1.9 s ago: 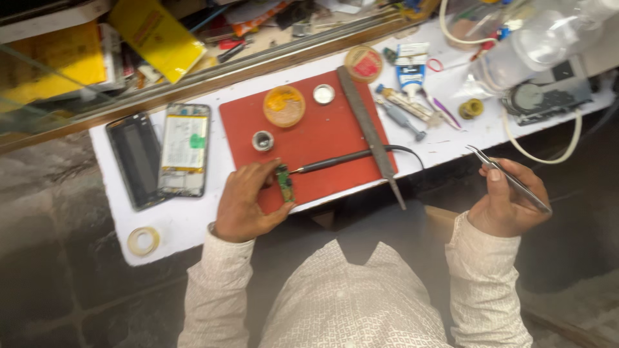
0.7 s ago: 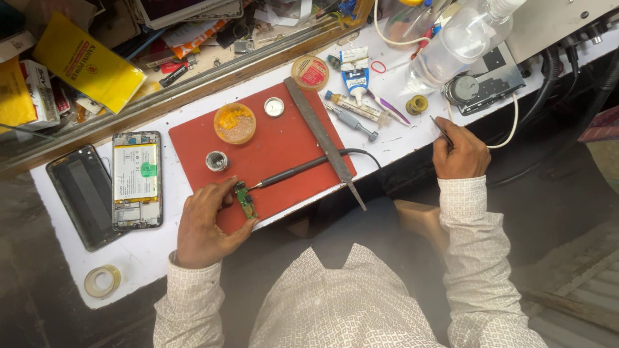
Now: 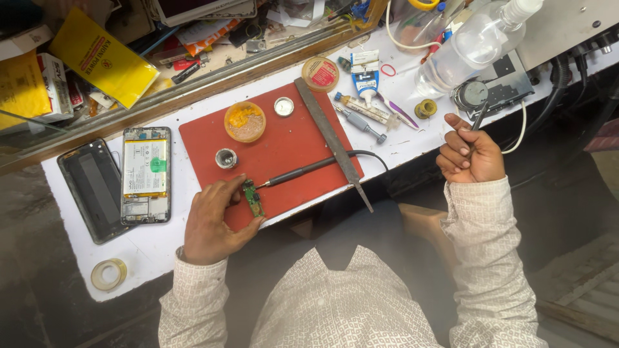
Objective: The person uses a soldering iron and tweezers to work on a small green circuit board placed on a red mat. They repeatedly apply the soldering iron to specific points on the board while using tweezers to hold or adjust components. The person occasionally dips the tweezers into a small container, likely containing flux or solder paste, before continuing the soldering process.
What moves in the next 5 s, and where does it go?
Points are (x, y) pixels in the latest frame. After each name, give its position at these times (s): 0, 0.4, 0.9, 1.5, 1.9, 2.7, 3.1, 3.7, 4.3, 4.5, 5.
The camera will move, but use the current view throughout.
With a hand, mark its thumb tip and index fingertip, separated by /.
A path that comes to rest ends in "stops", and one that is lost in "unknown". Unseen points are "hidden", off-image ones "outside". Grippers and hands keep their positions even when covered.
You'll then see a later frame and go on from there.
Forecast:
curved metal tweezers: (476, 126) (457, 122) (374, 124) (319, 162) (319, 168) (321, 168) (325, 146) (295, 154) (294, 140) (320, 113) (338, 135)
right hand: (464, 132)/(450, 119) (444, 137)/(426, 124) (368, 141)/(345, 139) (317, 174)/(293, 176) (314, 181)/(293, 182) (315, 179)/(293, 181) (321, 165)/(300, 160) (305, 157)/(276, 146) (302, 143)/(286, 137) (311, 128)/(305, 133) (325, 145)/(322, 134)

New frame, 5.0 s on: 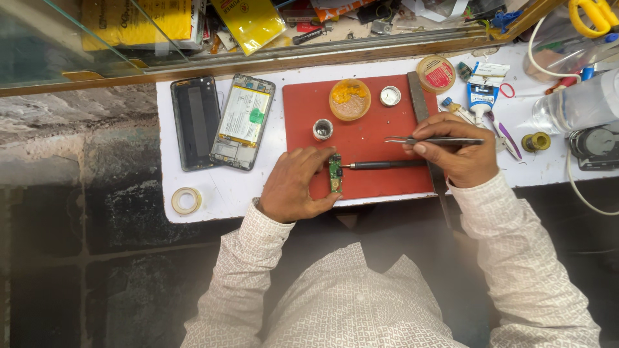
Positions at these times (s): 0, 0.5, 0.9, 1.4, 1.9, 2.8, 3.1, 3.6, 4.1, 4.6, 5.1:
curved metal tweezers: (435, 141) (450, 138) (466, 164) (433, 146) (432, 150) (435, 157) (433, 158) (407, 172) (453, 168) (449, 191) (452, 195)
right hand: (418, 147)/(418, 135) (435, 142)/(441, 131) (459, 170)/(469, 164) (430, 155)/(435, 137) (429, 158)/(433, 142) (431, 164)/(438, 149) (429, 164)/(436, 150) (412, 179)/(417, 166) (452, 177)/(460, 169) (421, 215)/(440, 203) (438, 211)/(444, 203)

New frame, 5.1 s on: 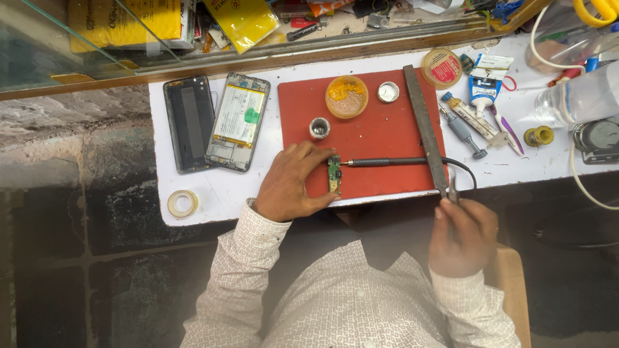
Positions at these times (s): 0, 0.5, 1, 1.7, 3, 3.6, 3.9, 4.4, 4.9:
curved metal tweezers: (454, 192) (379, 175) (367, 186) (391, 189) (378, 190) (381, 191) (383, 191) (383, 190) (405, 178)
right hand: (439, 208)/(445, 200) (381, 181)/(382, 170) (369, 193)/(368, 183) (394, 197)/(398, 184) (382, 197)/(384, 188) (384, 198)/(386, 189) (386, 198)/(388, 188) (387, 199)/(390, 189) (410, 188)/(415, 175)

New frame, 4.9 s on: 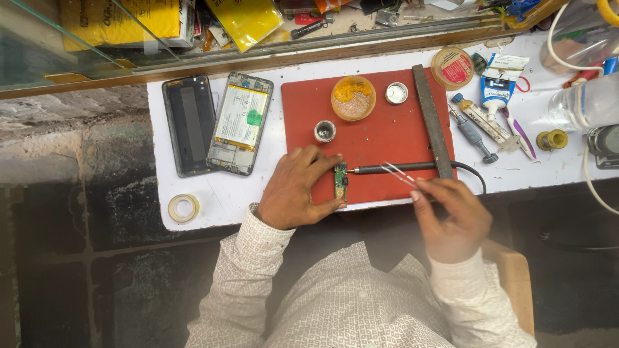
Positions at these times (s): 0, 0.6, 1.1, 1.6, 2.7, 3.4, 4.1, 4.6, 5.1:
curved metal tweezers: (412, 183) (420, 146) (406, 137) (405, 136) (405, 137) (386, 169) stops
right hand: (417, 193)/(423, 180) (425, 155)/(424, 140) (410, 144)/(410, 130) (408, 143)/(408, 129) (408, 142)/(407, 130) (393, 178)/(391, 167) (384, 179)/(383, 168) stops

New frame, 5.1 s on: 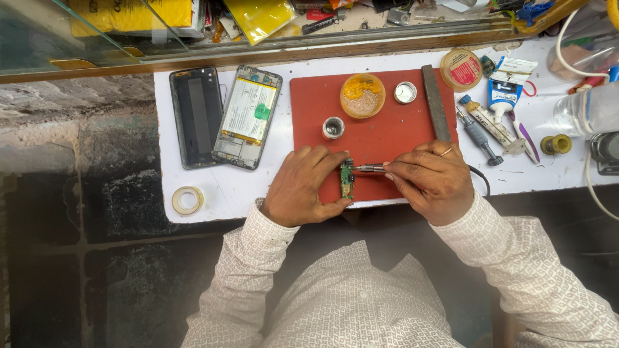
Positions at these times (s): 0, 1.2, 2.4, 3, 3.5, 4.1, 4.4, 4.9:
curved metal tweezers: (387, 168) (387, 169) (481, 192) (446, 227) (440, 224) (434, 230) (433, 231) (429, 231)
right hand: (389, 177)/(389, 166) (388, 176)/(387, 166) (477, 202)/(493, 187) (443, 241)/(452, 223) (436, 234)/(446, 221) (431, 240)/(442, 227) (431, 243)/(441, 230) (429, 241)/(437, 228)

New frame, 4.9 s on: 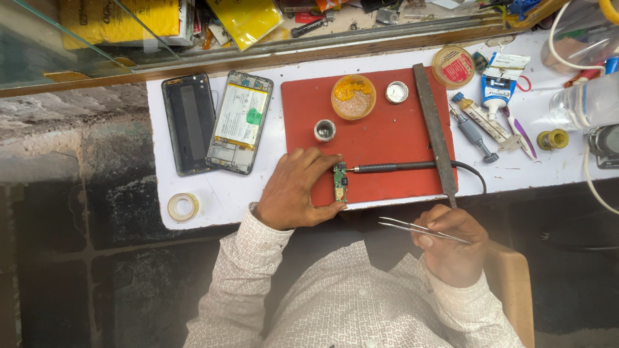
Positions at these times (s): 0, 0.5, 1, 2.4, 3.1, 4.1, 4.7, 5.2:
curved metal tweezers: (426, 231) (424, 231) (422, 231) (415, 227) (411, 238) (406, 217) (400, 210) (389, 204)
right hand: (426, 241)/(433, 228) (424, 244)/(432, 230) (423, 243)/(431, 231) (411, 238)/(421, 225) (414, 249)/(421, 237) (406, 221)/(398, 203) (389, 211)/(389, 194) (376, 203)/(380, 188)

